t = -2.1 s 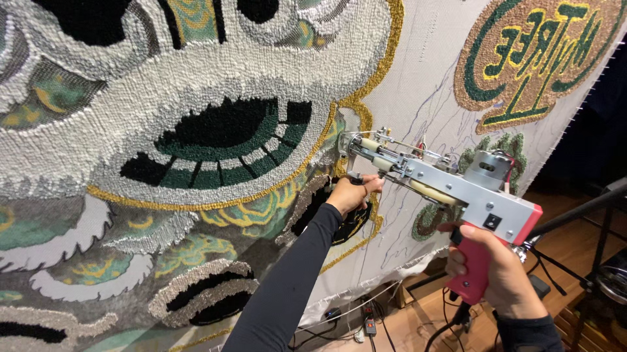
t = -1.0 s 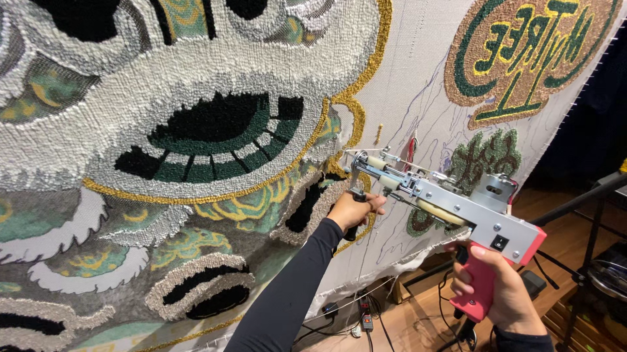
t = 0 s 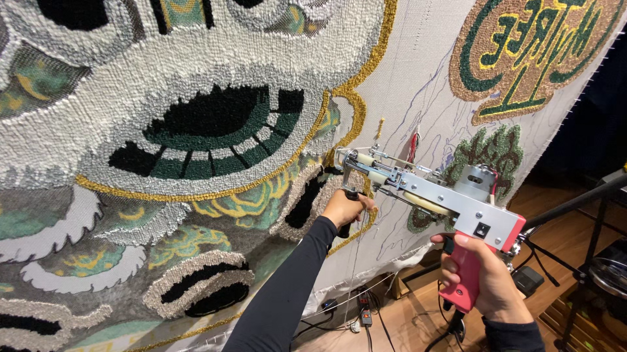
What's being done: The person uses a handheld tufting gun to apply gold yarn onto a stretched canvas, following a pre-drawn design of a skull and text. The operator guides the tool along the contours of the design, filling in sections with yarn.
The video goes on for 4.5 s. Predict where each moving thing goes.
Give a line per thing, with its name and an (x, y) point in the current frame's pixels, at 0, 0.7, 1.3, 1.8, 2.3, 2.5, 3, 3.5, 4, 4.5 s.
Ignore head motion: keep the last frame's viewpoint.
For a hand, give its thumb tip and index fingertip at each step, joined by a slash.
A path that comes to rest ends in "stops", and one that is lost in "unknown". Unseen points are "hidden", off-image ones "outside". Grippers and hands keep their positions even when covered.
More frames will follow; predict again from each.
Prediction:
silver and pink tufting gun: (444, 200) (418, 186) (418, 180) (419, 177) (423, 167) (424, 164) (445, 173) (491, 202) (466, 203) (459, 199)
left hand: (371, 201)/(371, 206) (356, 185)/(357, 186) (354, 176)/(355, 180) (355, 170)/(354, 177) (356, 161)/(355, 162) (356, 158)/(357, 162) (376, 170)/(370, 162) (397, 190)/(393, 192) (386, 202)/(385, 206) (380, 202)/(380, 207)
right hand: (461, 236)/(444, 235) (424, 223)/(411, 229) (420, 213)/(414, 224) (423, 211)/(418, 222) (427, 200)/(420, 211) (428, 196)/(421, 208) (457, 215)/(438, 214) (515, 254)/(491, 252) (488, 245)/(464, 250) (479, 240)/(448, 241)

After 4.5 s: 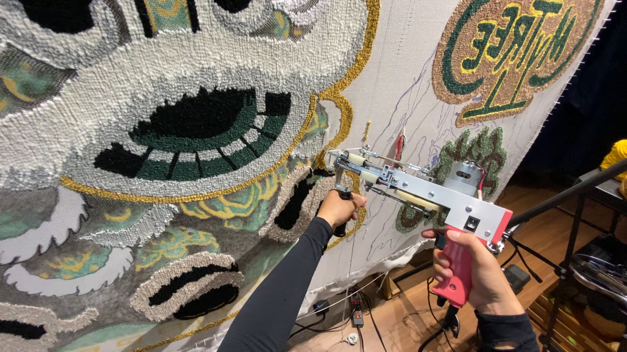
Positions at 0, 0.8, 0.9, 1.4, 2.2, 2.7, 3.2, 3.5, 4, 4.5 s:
silver and pink tufting gun: (437, 196) (402, 186) (397, 186) (393, 183) (398, 171) (402, 164) (426, 177) (456, 188) (476, 199) (475, 205)
left hand: (364, 200)/(364, 205) (346, 183)/(346, 188) (344, 181)/(342, 188) (336, 177)/(334, 186) (337, 164)/(336, 174) (340, 158)/(340, 163) (360, 172)/(361, 170) (378, 182)/(377, 179) (388, 184)/(381, 170) (387, 195)/(388, 193)
right hand: (453, 233)/(426, 236) (408, 222)/(399, 223) (402, 222)/(391, 223) (393, 217)/(389, 227) (395, 204)/(391, 213) (400, 199)/(396, 206) (433, 216)/(428, 210) (470, 231)/(450, 228) (493, 249)/(460, 241) (490, 255)/(471, 252)

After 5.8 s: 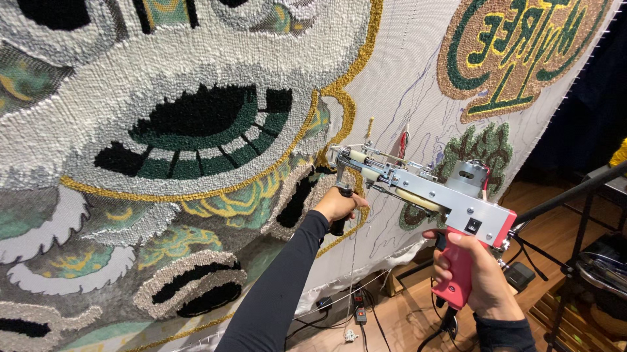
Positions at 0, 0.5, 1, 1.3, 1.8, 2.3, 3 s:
silver and pink tufting gun: (438, 195) (420, 187) (404, 180) (406, 180) (404, 175) (407, 165) (405, 160)
left hand: (363, 201)/(366, 205) (356, 185)/(354, 192) (345, 178)/(345, 182) (346, 176)/(345, 181) (345, 170)/(344, 177) (346, 160)/(345, 168) (346, 154)/(345, 160)
right hand: (455, 236)/(430, 237) (430, 223)/(421, 221) (406, 218)/(394, 220) (406, 217)/(399, 224) (406, 211)/(399, 218) (407, 201)/(402, 208) (405, 199)/(399, 204)

